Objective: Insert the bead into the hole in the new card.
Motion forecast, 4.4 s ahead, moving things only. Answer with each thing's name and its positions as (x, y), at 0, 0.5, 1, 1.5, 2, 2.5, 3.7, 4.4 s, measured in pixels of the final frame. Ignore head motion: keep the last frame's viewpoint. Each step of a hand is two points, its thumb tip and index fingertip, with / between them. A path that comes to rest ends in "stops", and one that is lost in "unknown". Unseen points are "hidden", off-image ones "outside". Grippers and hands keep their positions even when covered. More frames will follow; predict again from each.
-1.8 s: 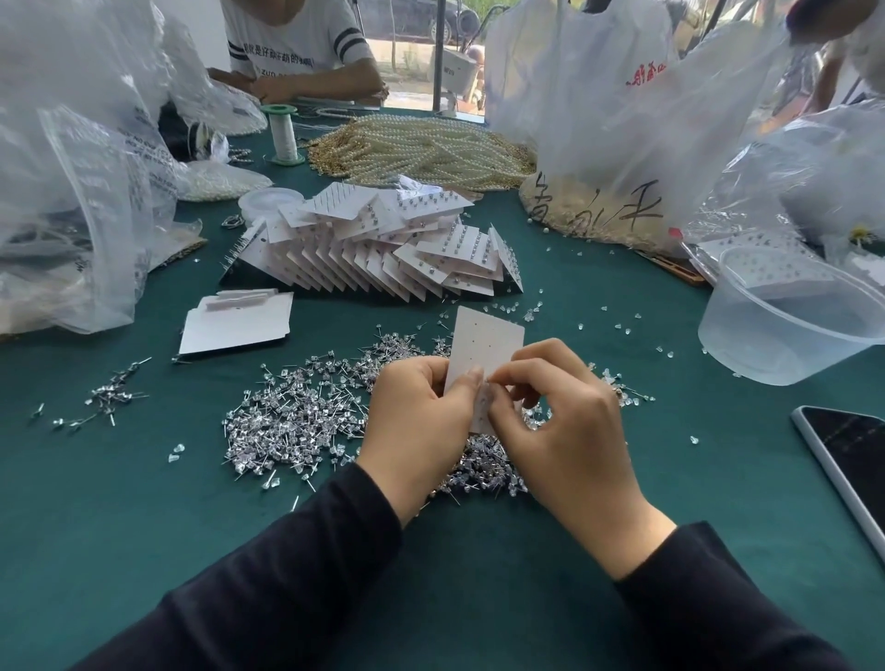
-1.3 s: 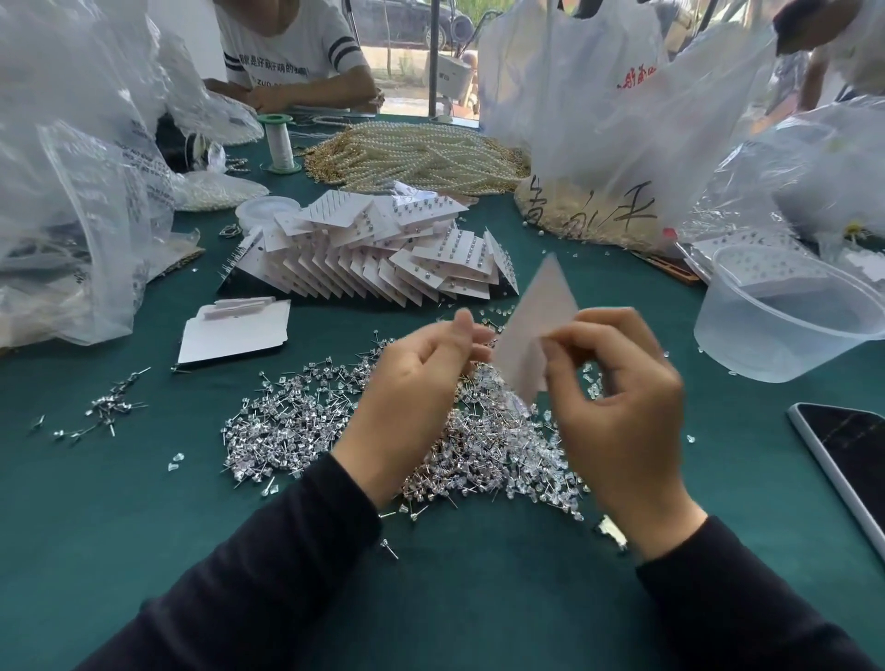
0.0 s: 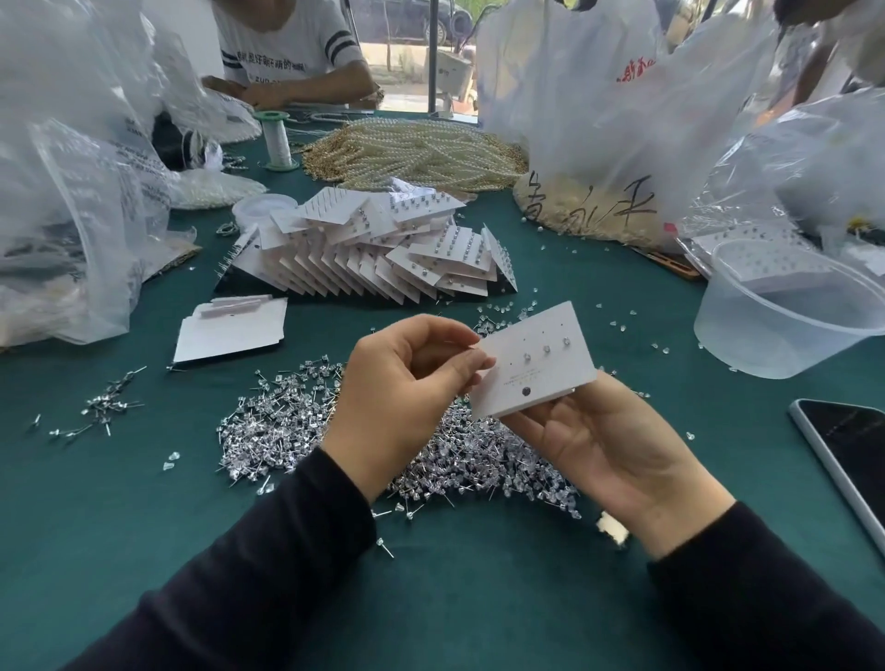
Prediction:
white earring display card: (534, 361) (519, 370) (480, 338) (459, 340) (465, 333) (480, 349) (479, 350) (480, 360)
clear earring back: hidden hidden hidden (581, 372) (601, 344) (567, 353) (483, 370) (480, 376)
rhinestone stud earring: (474, 349) (502, 365) hidden hidden hidden hidden hidden hidden
left hand: (485, 360)/(485, 344) (521, 373)/(509, 357) (476, 359)/(476, 352) (459, 355)/(459, 351) (465, 350)/(463, 343) (476, 361)/(475, 354) (482, 362)/(484, 357) (477, 365)/(492, 378)
right hand: (540, 361)/(501, 347) (520, 378)/(490, 359) (556, 342)/(525, 355) (581, 366)/(578, 367) (602, 335)/(604, 341) (565, 352)/(565, 355) (487, 372)/(487, 379) (492, 371)/(493, 386)

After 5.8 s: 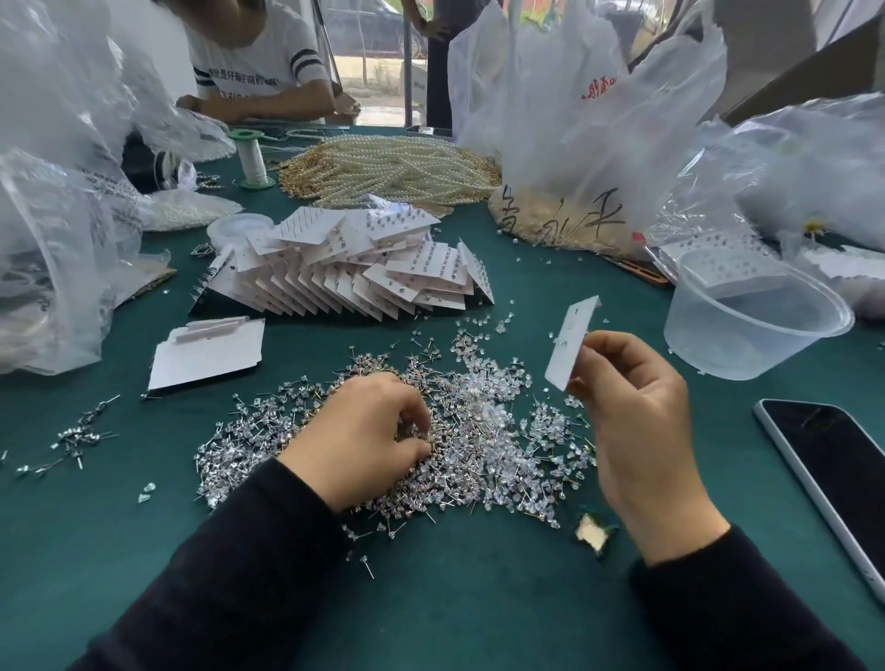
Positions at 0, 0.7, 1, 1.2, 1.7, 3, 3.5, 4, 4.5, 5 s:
white earring display card: (571, 342) (554, 355) (512, 381) (485, 395) (475, 405) (487, 393) (475, 417) (448, 417) (440, 412) (460, 433)
clear earring back: hidden hidden hidden hidden hidden hidden hidden hidden (605, 400) (501, 378)
rhinestone stud earring: (427, 437) (439, 412) (481, 374) (477, 366) (484, 379) hidden hidden hidden hidden hidden
left hand: (447, 439)/(439, 428) (450, 413)/(444, 408) (486, 377)/(479, 364) (481, 370)/(478, 361) (486, 378)/(482, 374) (474, 423)/(493, 384) (517, 414)/(510, 399) (448, 375)/(458, 406) (437, 366)/(437, 404) (461, 384)/(448, 421)
right hand: (566, 347)/(569, 345) (560, 351)/(529, 337) (503, 370)/(462, 353) (476, 395)/(439, 368) (475, 399)/(437, 382) (477, 400)/(464, 400) (497, 385)/(492, 395) (579, 349)/(575, 337) (612, 398)/(600, 399) (500, 388)/(500, 380)

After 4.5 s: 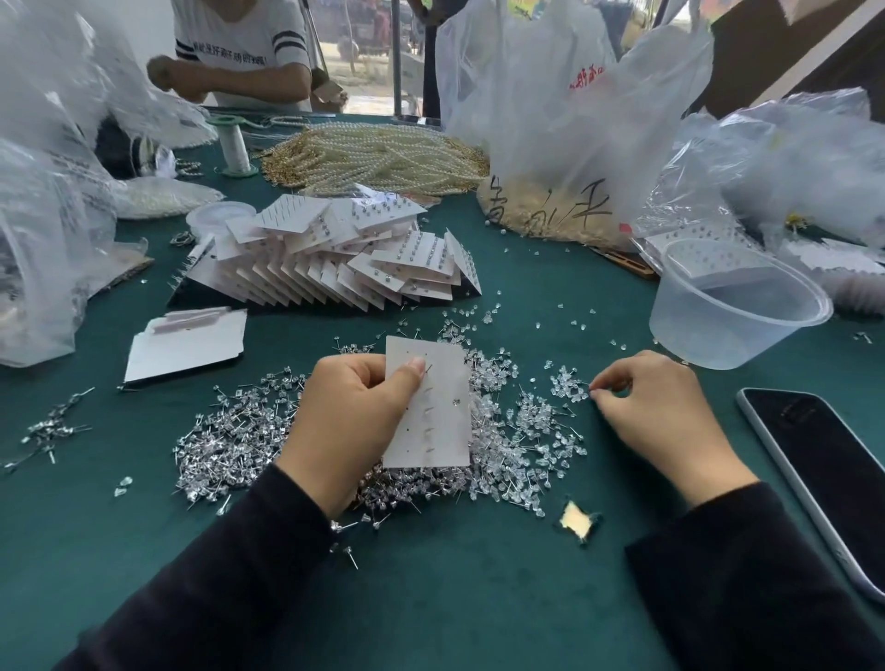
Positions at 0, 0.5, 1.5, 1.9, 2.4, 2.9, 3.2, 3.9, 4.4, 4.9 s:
white earring display card: (426, 403) (446, 423) (448, 427) (450, 428) (446, 433) (444, 431) (502, 375) (531, 373) (516, 391) (495, 411)
clear earring back: (590, 390) (486, 368) (452, 392) (462, 394) (459, 401) (454, 403) hidden hidden hidden hidden
rhinestone stud earring: hidden hidden hidden hidden hidden hidden hidden (528, 347) (510, 362) (467, 385)
rhinestone stud earring: hidden hidden hidden hidden hidden hidden hidden (406, 378) (425, 340) (459, 357)
left hand: (423, 356)/(423, 394) (446, 374)/(434, 412) (446, 381)/(418, 432) (450, 381)/(422, 433) (447, 385)/(410, 431) (446, 380)/(415, 433) (402, 340)/(396, 333) (397, 373)/(411, 364) (427, 350)/(432, 312) (462, 363)/(467, 331)
right hand: (598, 388)/(586, 389) (486, 378)/(485, 370) (454, 395)/(450, 395) (464, 397)/(461, 400) (460, 405)/(457, 413) (457, 406)/(455, 412) (502, 362)/(501, 368) (539, 347)/(531, 342) (517, 367)/(477, 357) (466, 397)/(436, 371)

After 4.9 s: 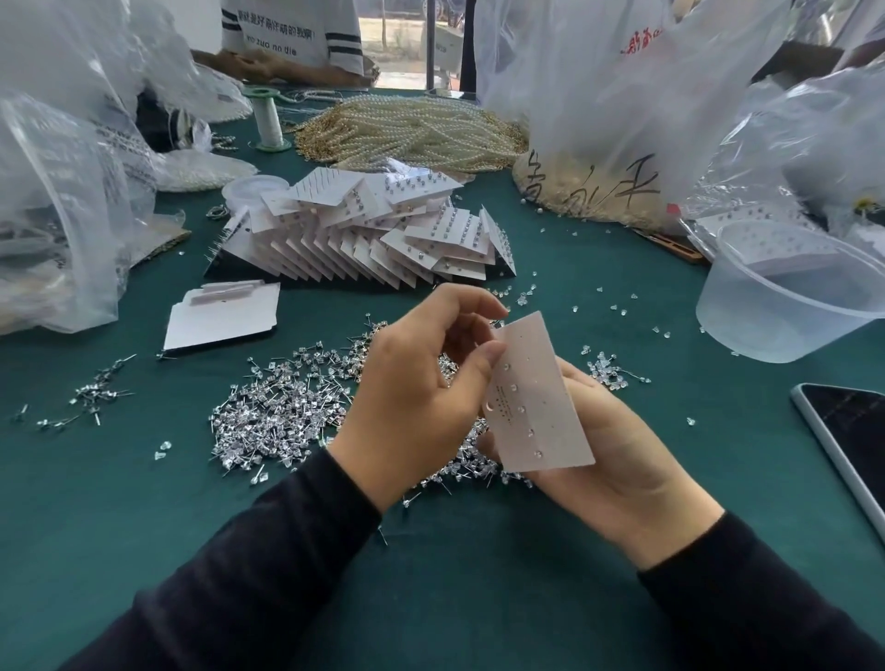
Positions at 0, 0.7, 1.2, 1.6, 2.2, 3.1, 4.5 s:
white earring display card: (535, 394) (501, 392) (515, 390) (517, 395) (493, 415) (490, 424) (492, 393)
clear earring back: (690, 421) (690, 421) (690, 421) (682, 403) (479, 352) (480, 371) (481, 360)
rhinestone stud earring: (499, 336) (482, 344) hidden hidden hidden hidden hidden
left hand: (502, 342)/(509, 309) (488, 335)/(499, 375) (470, 344)/(482, 372) (468, 348)/(477, 378) (474, 349)/(465, 386) (475, 361)/(467, 393) (478, 342)/(460, 391)
right hand: (505, 379)/(473, 351) (496, 366)/(484, 345) (692, 398)/(684, 388) (680, 405)/(671, 405) (488, 355)/(480, 359) (490, 376)/(478, 380) (493, 358)/(488, 359)

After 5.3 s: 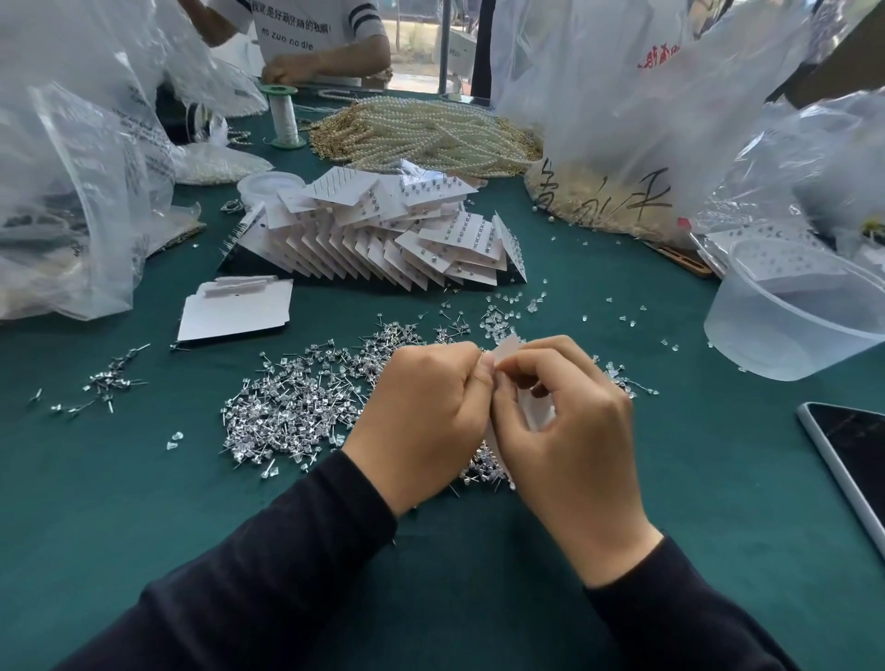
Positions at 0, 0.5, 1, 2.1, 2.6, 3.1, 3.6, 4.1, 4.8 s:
white earring display card: (503, 404) (538, 392) (510, 416) (505, 430) (490, 432) (470, 439) (431, 349) (383, 332) (406, 358)
rhinestone stud earring: hidden (542, 350) (501, 380) (493, 395) (473, 396) hidden hidden hidden hidden
rhinestone stud earring: hidden (546, 329) (496, 362) (488, 376) (468, 376) hidden hidden hidden hidden
rhinestone stud earring: hidden hidden hidden (311, 386) (469, 351) (481, 369) hidden hidden hidden
left hand: (487, 351)/(465, 399) (336, 389)/(341, 349) (321, 423)/(326, 397) (310, 387)/(315, 386) (474, 353)/(455, 353) (475, 358)/(462, 368) (420, 315)/(425, 324) (332, 310)/(339, 327) (357, 319)/(355, 348)
right hand: (502, 369)/(500, 375) (546, 339)/(516, 326) (544, 328)/(455, 359) (514, 363)/(446, 371) (501, 356)/(436, 362) (494, 362)/(449, 366) (397, 329)/(412, 311) (341, 541)/(348, 539) (336, 551)/(336, 548)

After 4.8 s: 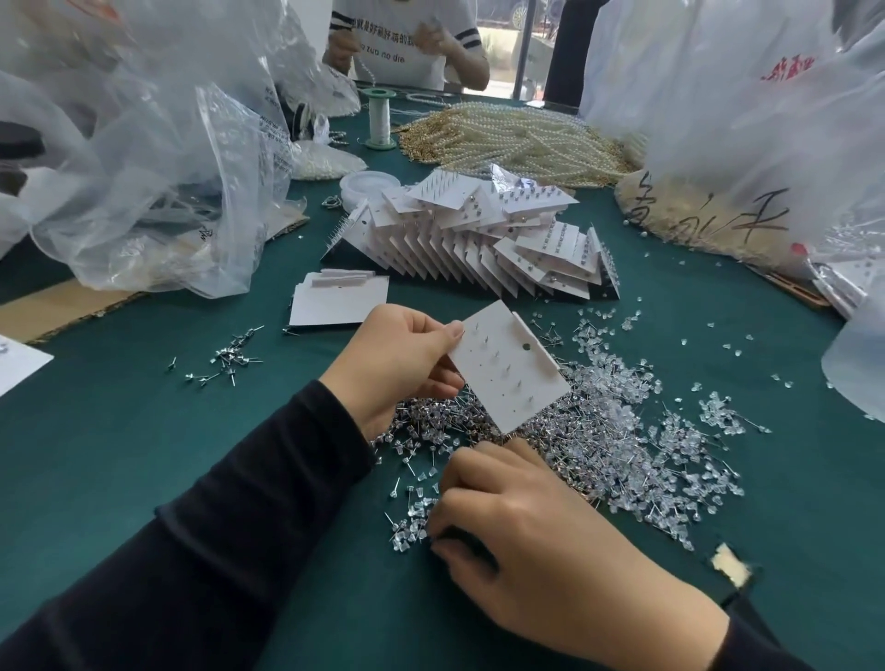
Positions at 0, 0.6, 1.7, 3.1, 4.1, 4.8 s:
white earring display card: (507, 365) (528, 407) (520, 417) (518, 407) (553, 394) (557, 413)
clear earring back: (430, 540) (539, 372) (507, 365) (511, 370) hidden hidden
left hand: (461, 321)/(460, 350) (493, 353)/(490, 377) (501, 354)/(502, 381) (505, 350)/(503, 382) (360, 326)/(366, 318) (481, 340)/(477, 322)
right hand: (439, 548)/(438, 545) (532, 378)/(535, 364) (513, 370)/(510, 368) (517, 377)/(517, 374) (566, 352)/(561, 344) (557, 374)/(521, 357)

